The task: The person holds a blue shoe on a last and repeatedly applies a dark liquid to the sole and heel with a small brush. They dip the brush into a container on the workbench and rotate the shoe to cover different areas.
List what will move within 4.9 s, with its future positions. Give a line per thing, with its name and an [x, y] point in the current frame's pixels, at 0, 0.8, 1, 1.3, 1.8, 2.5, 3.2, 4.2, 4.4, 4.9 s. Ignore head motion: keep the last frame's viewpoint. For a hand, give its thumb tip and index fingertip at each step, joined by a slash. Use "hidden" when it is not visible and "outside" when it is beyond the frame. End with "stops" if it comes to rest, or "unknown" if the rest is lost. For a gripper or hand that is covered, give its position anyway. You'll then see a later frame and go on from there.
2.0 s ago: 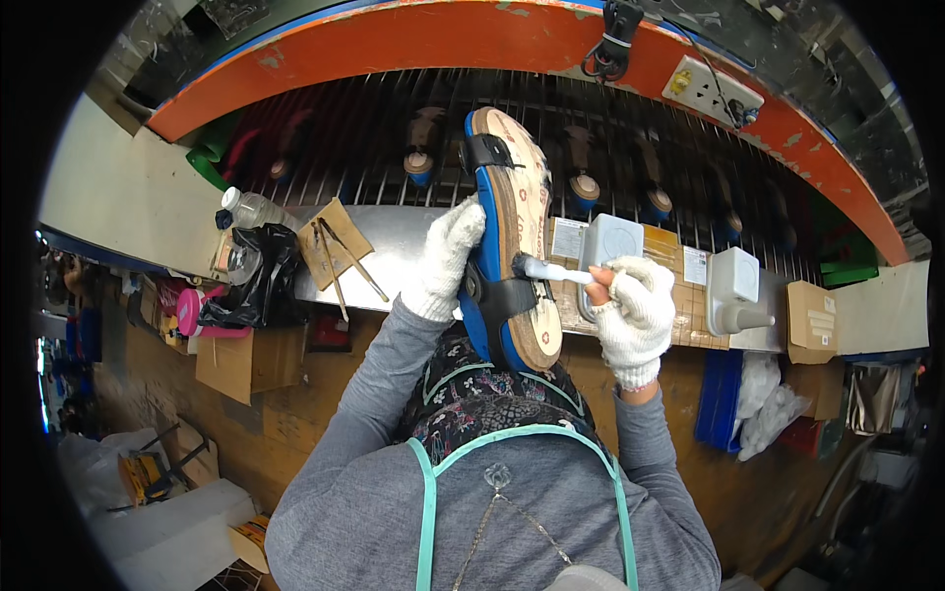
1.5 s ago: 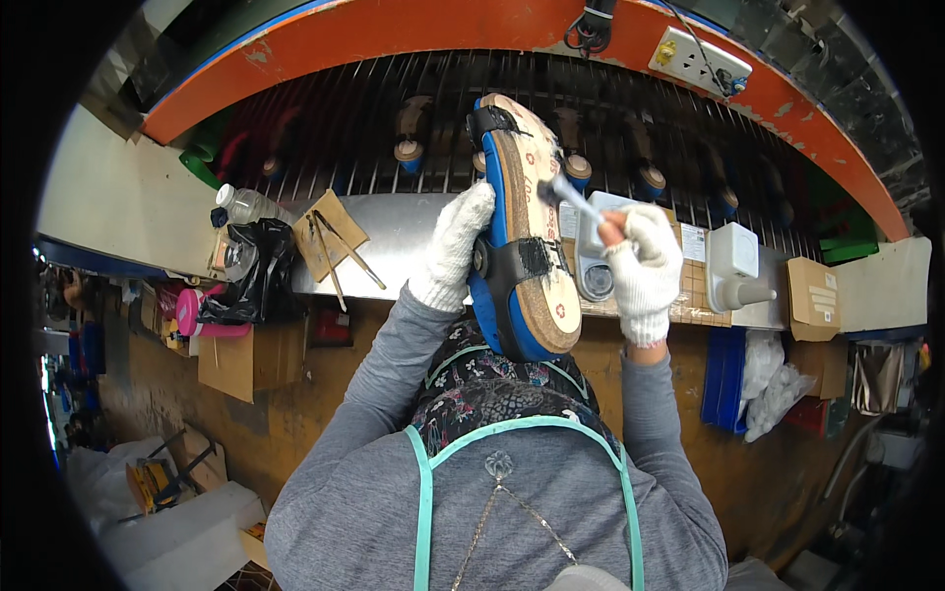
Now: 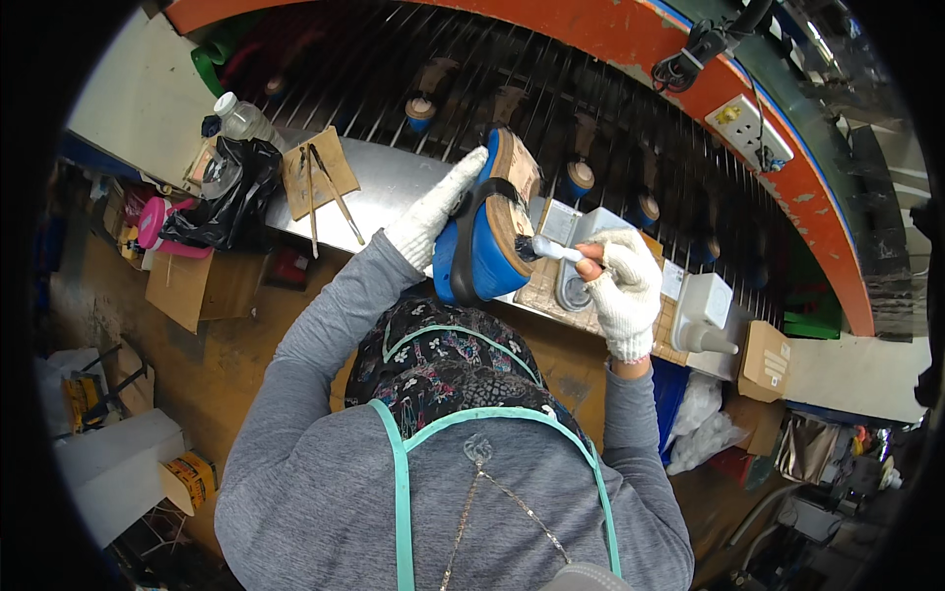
black-strapped sandal on blue last: [489, 219] [526, 307] [525, 313] [496, 261] [454, 225] [371, 115] [335, 93] [333, 83] stops
black-strapped sandal on blue last: [425, 100] [425, 100] [425, 100] [425, 100] [425, 100] [425, 100] hidden [434, 280] [406, 258] [363, 178]
small white-handled brush: [554, 250] [537, 254] [543, 264] [570, 241] [546, 162] [467, 121] [369, 81] [565, 270] [588, 311] [579, 304]
left hand: [478, 155]/[510, 176] [494, 246]/[543, 267] [494, 253]/[545, 277] [474, 214]/[533, 251] [402, 193]/[461, 195] [323, 140]/[349, 140] [277, 202]/[295, 201] [429, 271]/[439, 237] [401, 245]/[426, 205] [337, 208]/[339, 158]
right hand: [571, 269]/[580, 252] [562, 253]/[563, 230] [572, 261]/[572, 237] [603, 261]/[611, 254] [582, 191]/[592, 190] [432, 135]/[434, 125] [335, 99]/[362, 97] [557, 285]/[552, 285] [592, 333]/[596, 332] [584, 325]/[586, 325]

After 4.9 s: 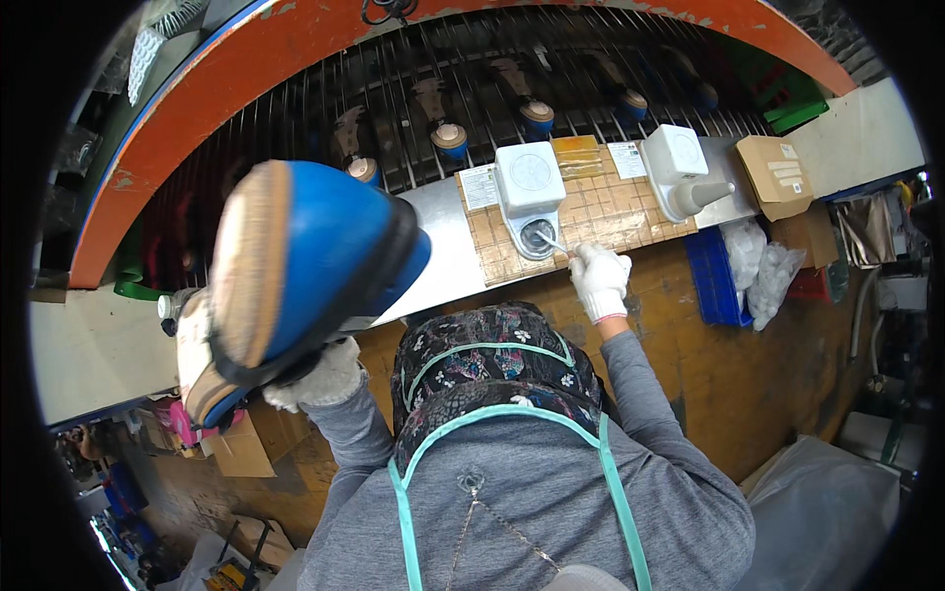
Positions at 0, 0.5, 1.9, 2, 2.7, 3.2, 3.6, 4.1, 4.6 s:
black-strapped sandal on blue last: [295, 281] [396, 257] [424, 225] [421, 227] [426, 218] [422, 221] [404, 223] [404, 246] [393, 241]
small white-handled brush: [555, 244] [560, 219] [418, 171] [414, 179] [421, 139] [411, 145] [433, 214] [418, 238] [395, 227]
left hand: [256, 350]/[250, 296] [333, 233]/[326, 202] [384, 251]/[365, 239] [380, 247]/[360, 234] [384, 251]/[366, 246] [373, 263]/[344, 258] [362, 273]/[330, 268] [368, 281]/[350, 279] [353, 272]/[334, 269]
right hand: [572, 260]/[576, 258] [579, 234]/[583, 233] [472, 174]/[469, 156] [471, 177]/[468, 159] [476, 145]/[479, 123] [468, 158]/[469, 133] [477, 233]/[477, 226] [470, 253]/[474, 239] [448, 229]/[449, 206]

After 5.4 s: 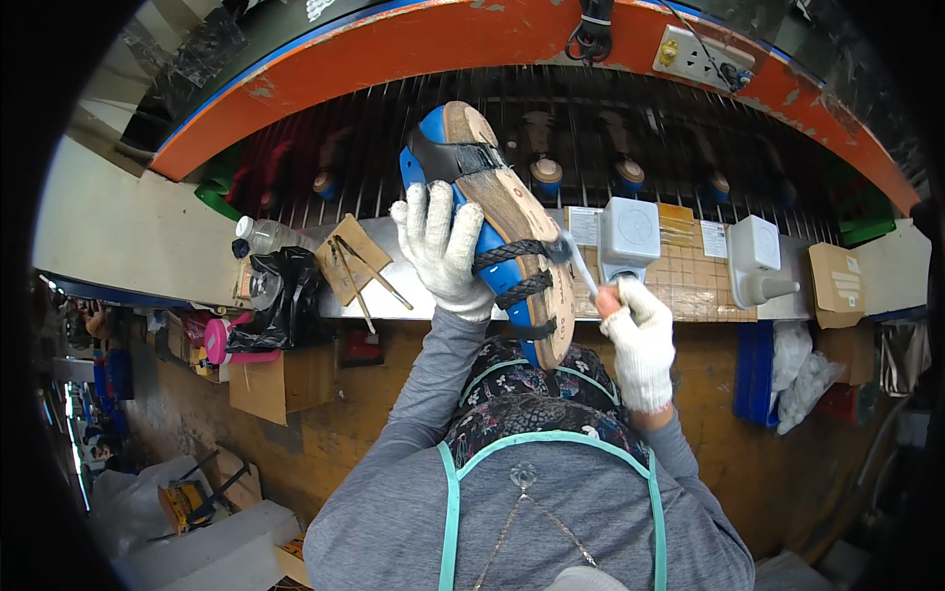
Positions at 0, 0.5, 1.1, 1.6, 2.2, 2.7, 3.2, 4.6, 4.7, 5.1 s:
black-strapped sandal on blue last: [499, 229] [508, 229] [494, 225] [502, 226] [510, 228] [515, 223] [555, 238] [518, 278] [501, 284] [500, 273]
small white-handled brush: [580, 266] [579, 264] [578, 298] [571, 246] [582, 249] [589, 252] [597, 240] [641, 296] [637, 294] [636, 304]
left hand: [499, 230]/[479, 207] [509, 229]/[490, 203] [486, 215]/[468, 184] [495, 218]/[474, 185] [495, 226]/[485, 187] [497, 221]/[492, 185] [538, 264]/[526, 207] [452, 246]/[499, 225] [430, 239]/[482, 219] [433, 240]/[491, 227]
right hand: [598, 299]/[597, 301] [601, 297]/[607, 295] [600, 318]/[600, 313] [601, 273]/[604, 266] [604, 274]/[605, 269] [610, 279]/[614, 272] [613, 261]/[618, 249] [656, 313]/[662, 316] [650, 311]/[656, 314] [648, 313]/[646, 316]

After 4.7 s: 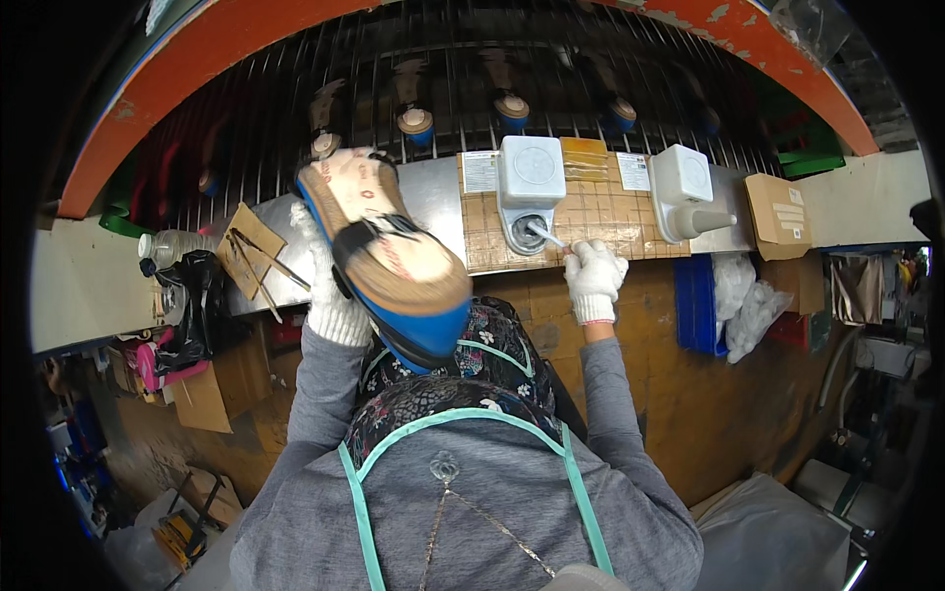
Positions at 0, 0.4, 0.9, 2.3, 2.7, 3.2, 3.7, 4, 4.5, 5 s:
black-strapped sandal on blue last: [387, 251] [379, 241] [414, 223] [366, 201] [373, 215] [356, 210] [365, 209] [369, 224] [353, 235] [366, 234]
small white-handled brush: [549, 238] [549, 249] [460, 194] [423, 172] [396, 142] [419, 220] [450, 229] [430, 230] [427, 246] [434, 243]
left hand: [301, 218]/[359, 183] [297, 222]/[366, 192] [377, 226]/[399, 190] [296, 181]/[350, 140] [322, 202]/[355, 161] [305, 189]/[335, 156] [316, 186]/[347, 156] [316, 196]/[346, 178] [311, 205]/[327, 192] [307, 176]/[353, 169]
right hand: [566, 254]/[574, 256] [563, 257]/[561, 260] [499, 218]/[506, 200] [454, 180]/[457, 172] [439, 166]/[445, 149] [458, 225]/[461, 209] [472, 214]/[478, 197] [464, 240]/[465, 231] [469, 254]/[471, 240] [462, 244]/[457, 226]

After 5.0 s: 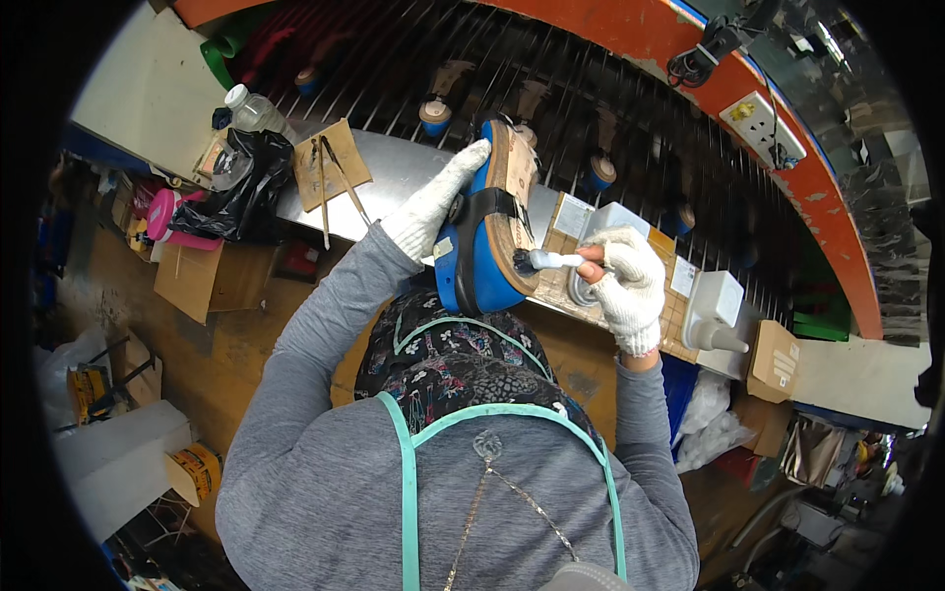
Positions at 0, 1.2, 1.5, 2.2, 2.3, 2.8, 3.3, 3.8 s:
black-strapped sandal on blue last: [489, 219] [494, 252] [478, 193] [470, 173] [461, 170] [411, 128] [387, 65] [358, 72]
small white-handled brush: [554, 260] [557, 218] [542, 264] [538, 127] [538, 111] [541, 150] [472, 67] [410, 88]
left hand: [483, 142]/[507, 159] [490, 182]/[538, 210] [459, 155]/[484, 149] [458, 168]/[484, 157] [447, 167]/[477, 158] [369, 139]/[396, 134] [298, 176]/[342, 175] [293, 185]/[329, 187]
right hand: [575, 272]/[581, 257] [588, 246]/[596, 236] [560, 280]/[569, 271] [562, 155]/[566, 154] [560, 141]/[565, 140] [470, 180]/[490, 163] [421, 68]/[437, 70] [409, 107]/[428, 100]

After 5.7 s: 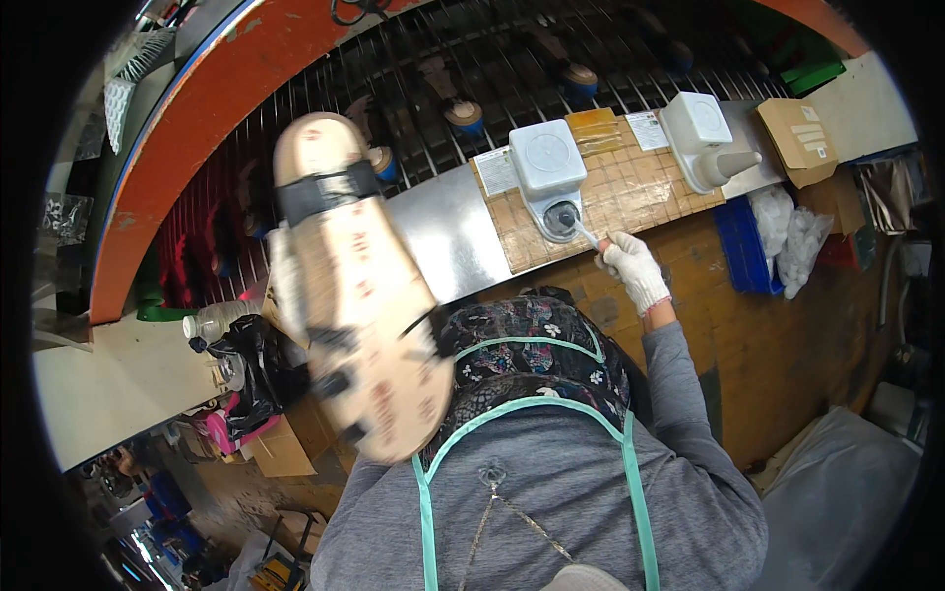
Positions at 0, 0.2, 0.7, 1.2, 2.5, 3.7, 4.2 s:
black-strapped sandal on blue last: [362, 288] [423, 249] [462, 218] [457, 221] [408, 209] [403, 218] [379, 207]
small white-handled brush: [583, 233] [569, 197] [463, 181] [425, 124] [450, 172] [409, 193] [441, 229]
left hand: [356, 265]/[309, 247] [399, 234]/[364, 221] [429, 240]/[398, 236] [417, 257]/[394, 257] [363, 243]/[329, 246] [361, 246]/[351, 243] [333, 234]/[308, 234]
right hand: [599, 241]/[598, 248] [613, 218]/[612, 209] [505, 207]/[499, 190] [477, 133]/[475, 113] [496, 200]/[490, 188] [471, 186]/[458, 163] [488, 226]/[478, 210]

